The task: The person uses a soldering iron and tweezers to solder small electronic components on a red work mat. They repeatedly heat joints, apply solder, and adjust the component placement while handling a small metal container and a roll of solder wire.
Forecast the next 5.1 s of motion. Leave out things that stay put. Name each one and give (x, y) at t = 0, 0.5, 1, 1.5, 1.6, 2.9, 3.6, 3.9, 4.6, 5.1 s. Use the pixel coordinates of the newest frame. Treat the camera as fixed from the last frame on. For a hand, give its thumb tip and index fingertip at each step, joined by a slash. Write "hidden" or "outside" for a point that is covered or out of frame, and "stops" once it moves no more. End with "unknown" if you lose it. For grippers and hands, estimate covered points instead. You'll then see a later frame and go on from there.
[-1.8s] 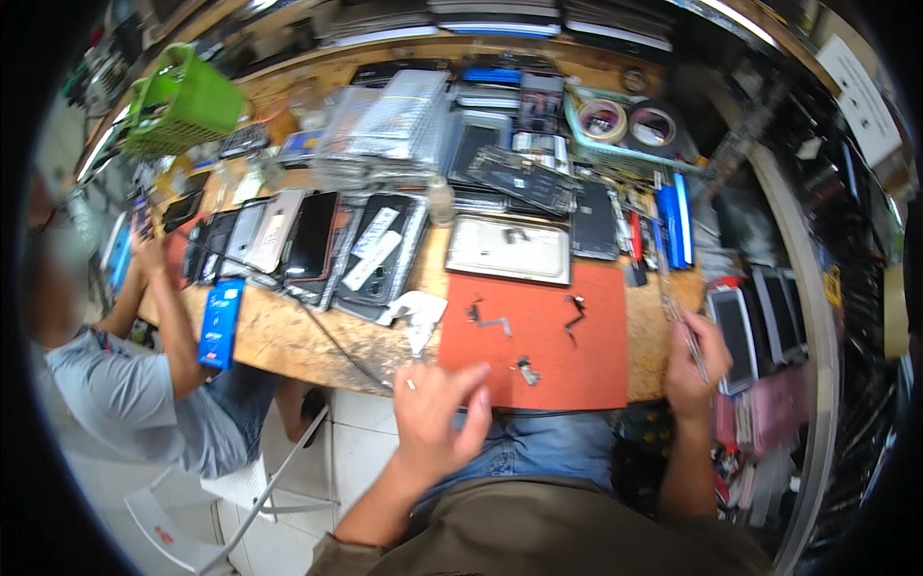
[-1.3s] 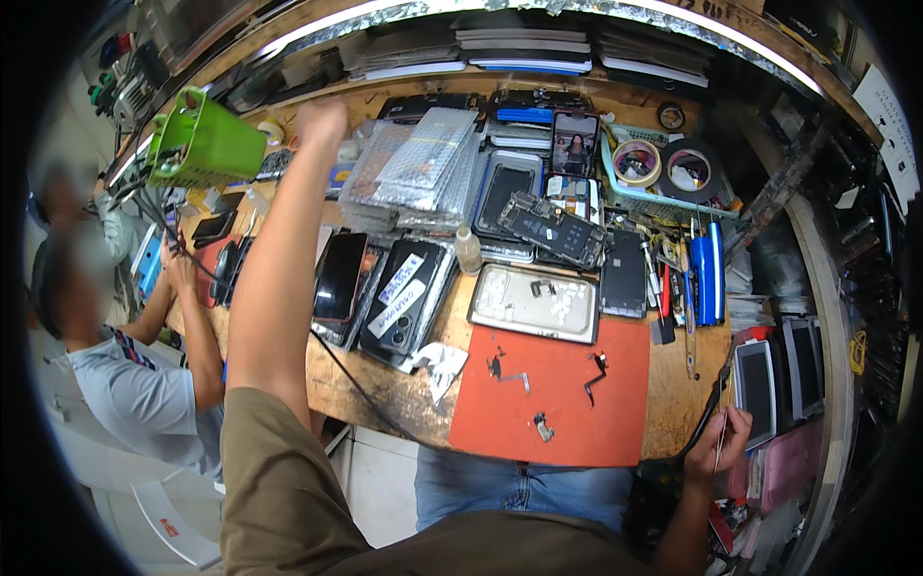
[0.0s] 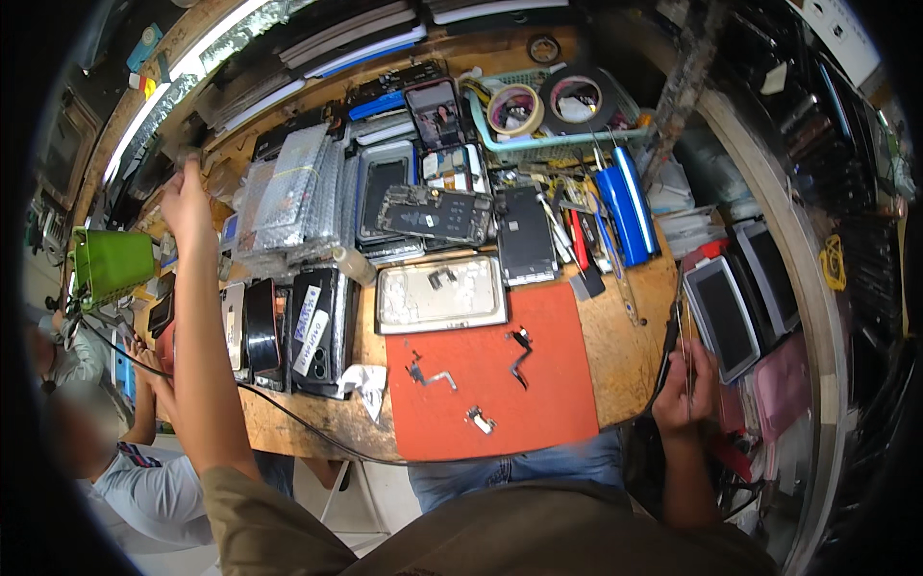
metal tweezers: (687, 360) (649, 399) (565, 462) (555, 446) (552, 444) (559, 444) (555, 448) (549, 451) (544, 445) (542, 447)
small round flux jar: (190, 158) (485, 380) (494, 424) (505, 430) (505, 429) stops
left hand: (189, 152)/(196, 169) (473, 392)/(468, 363) (490, 435)/(477, 408) (491, 435)/(487, 410) (493, 435)/(490, 409) (494, 432)/(485, 404) (489, 430)/(482, 407) stops
right hand: (678, 361)/(688, 341) (617, 394)/(639, 377) (532, 459)/(539, 443) (528, 442)/(531, 434) (527, 440)/(530, 433) (529, 437)/(527, 429) (526, 438)/(524, 432) (525, 440)/(523, 432) stops

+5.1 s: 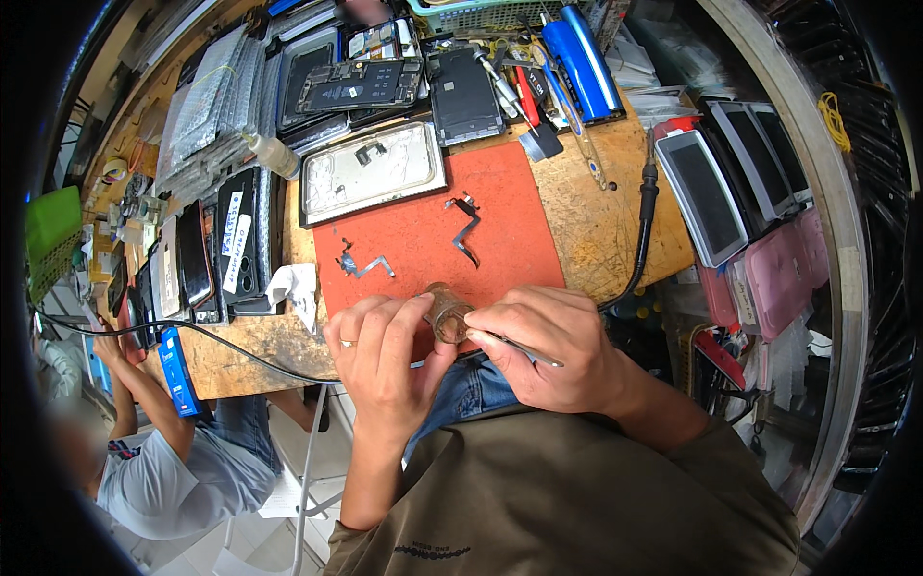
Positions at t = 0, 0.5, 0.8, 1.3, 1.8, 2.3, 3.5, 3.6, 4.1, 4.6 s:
metal tweezers: (505, 340) (506, 343) (512, 345) (520, 348) (532, 322) (492, 349) (492, 357) (494, 359) (489, 354) (478, 345)
small round flux jar: (448, 318) (448, 318) (448, 318) (447, 318) (392, 227) (399, 219) stops
right hand: (477, 339)/(475, 321) (478, 344)/(474, 326) (483, 341)/(475, 322) (480, 337)/(473, 319) (511, 316)/(515, 301) (484, 343)/(473, 339) (487, 354)/(470, 347) (487, 355)/(470, 348) (482, 353)/(466, 347) (487, 365)/(467, 358)

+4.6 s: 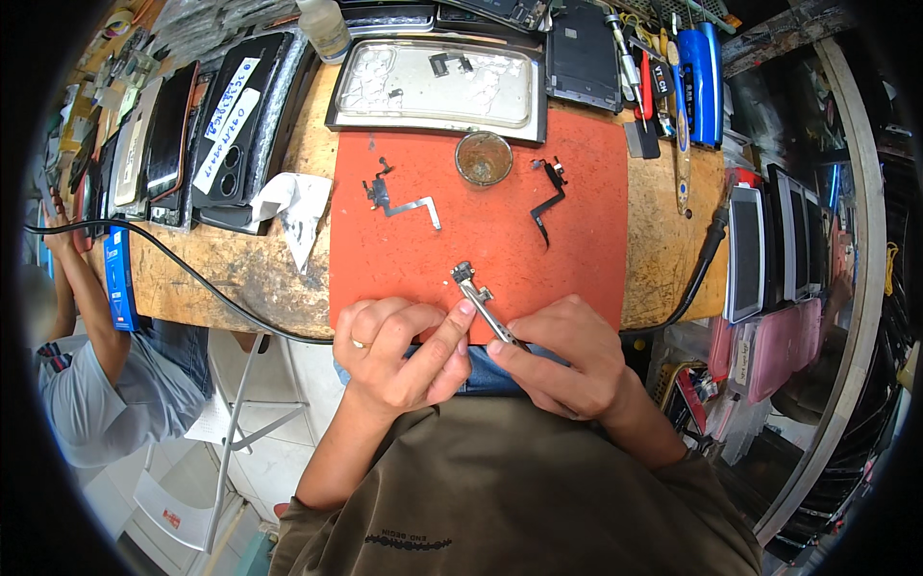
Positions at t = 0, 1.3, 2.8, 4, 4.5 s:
metal tweezers: (508, 336) (503, 325) (647, 190) stops
black-handled soldering iron: (715, 235) (715, 235) (685, 250) (639, 307) (647, 305)
left hand: (454, 339)/(469, 300) (452, 335)/(468, 299) (455, 320)/(467, 299) unknown
right hand: (505, 357)/(494, 349) (524, 349)/(505, 342) (669, 281)/(705, 245) (617, 321)/(647, 298) (625, 315)/(654, 291)

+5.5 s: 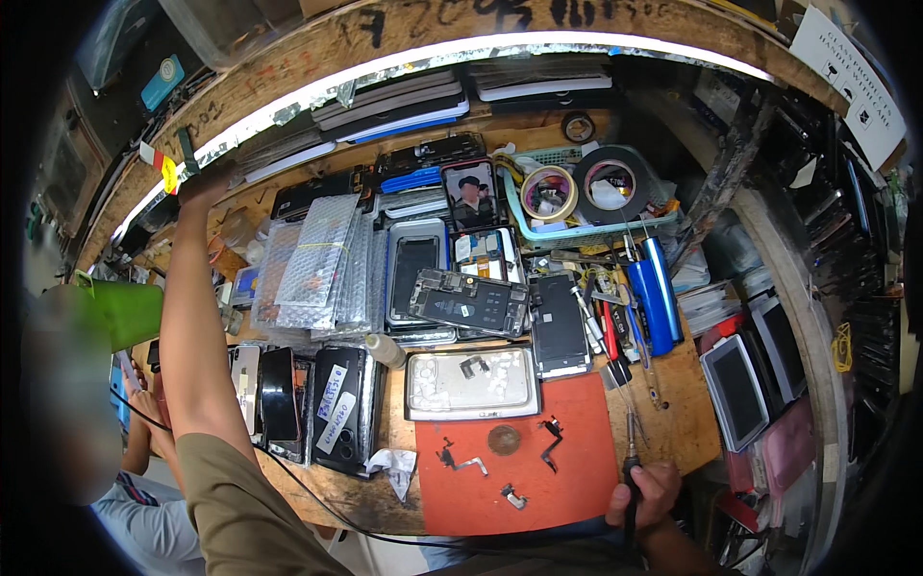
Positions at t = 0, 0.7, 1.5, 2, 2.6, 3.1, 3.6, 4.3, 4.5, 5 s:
black-handled soldering iron: (632, 482) (628, 470) (585, 506) (579, 501) (571, 501) (573, 521) stops
white solder wire spool: hidden hidden (457, 545) (482, 556) (491, 553) (484, 538) (489, 532) stops
left hand: (234, 167)/(226, 160) (209, 184)/(199, 193) (409, 527)/(459, 522) (491, 546)/(496, 548) (519, 541)/(520, 526) (495, 510)/(493, 504) (495, 506)/(493, 497) stops
right hand: (619, 489)/(635, 473) (618, 474)/(632, 456) (554, 531)/(562, 521) (555, 524)/(555, 521) (546, 521)/(552, 523) (558, 560)/(561, 525) (582, 527)/(574, 516) stops

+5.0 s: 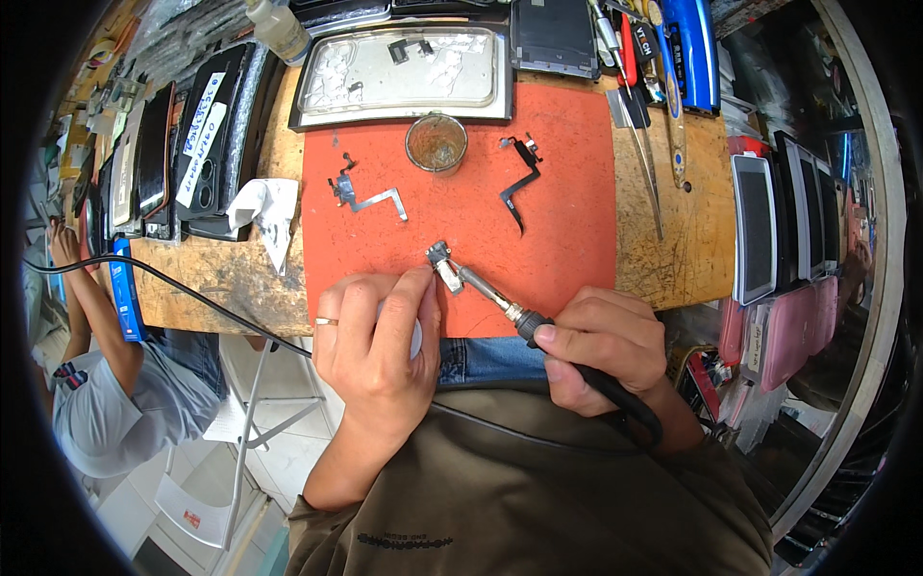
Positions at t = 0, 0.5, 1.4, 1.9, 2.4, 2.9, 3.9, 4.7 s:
black-handled soldering iron: (541, 333) (541, 332) (539, 333) (527, 337) (526, 337) (527, 337) (525, 335) (657, 257)
white solder wire spool: (411, 336) (411, 335) (401, 339) (404, 339) (405, 336) (396, 339) (376, 346) (300, 251)
right hand: (548, 352)/(537, 332) (547, 350)/(537, 332) (545, 352)/(538, 334) (537, 351)/(525, 338) (538, 354)/(524, 338) (538, 353)/(523, 337) (535, 349)/(525, 338) (644, 269)/(665, 245)

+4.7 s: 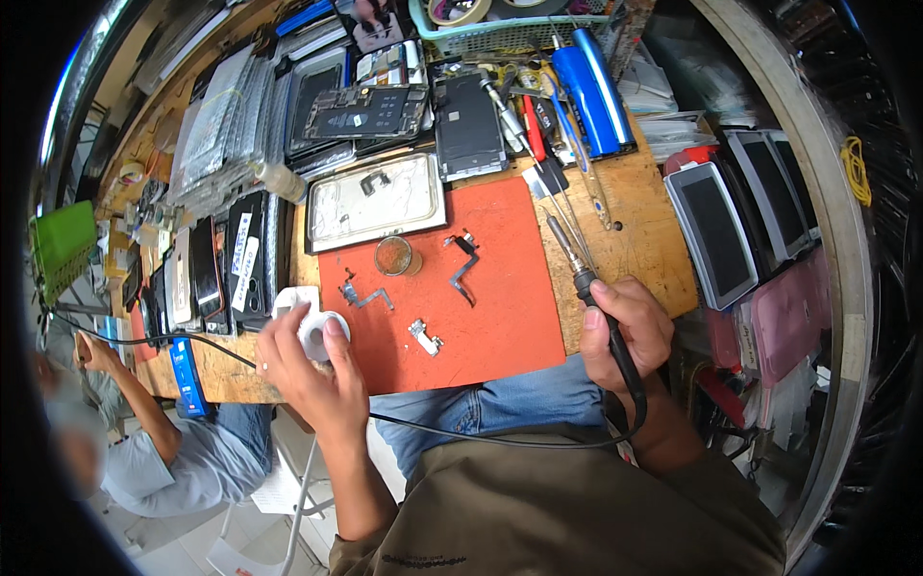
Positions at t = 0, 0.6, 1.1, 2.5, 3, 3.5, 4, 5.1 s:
black-handled soldering iron: (593, 295) (597, 281) (548, 299) (516, 350) (463, 370) (550, 336) (535, 334) (517, 373)
black zigzag flex cable: (463, 268) (484, 287) (510, 334) (466, 370) (428, 371) (453, 356) (444, 355) (452, 354)
left hand: (340, 319)/(312, 298) (469, 314)/(454, 301) (499, 353)/(472, 335) (425, 357)/(408, 318) (426, 360)/(403, 352) (429, 356)/(415, 346) (410, 360)/(403, 341) (419, 380)/(424, 348)
right hand: (588, 308)/(593, 284) (580, 300)/(592, 268) (515, 331)/(531, 291) (482, 371)/(486, 353) (449, 383)/(438, 385) (539, 359)/(556, 330) (525, 360)/(542, 333) (527, 397)/(515, 371)

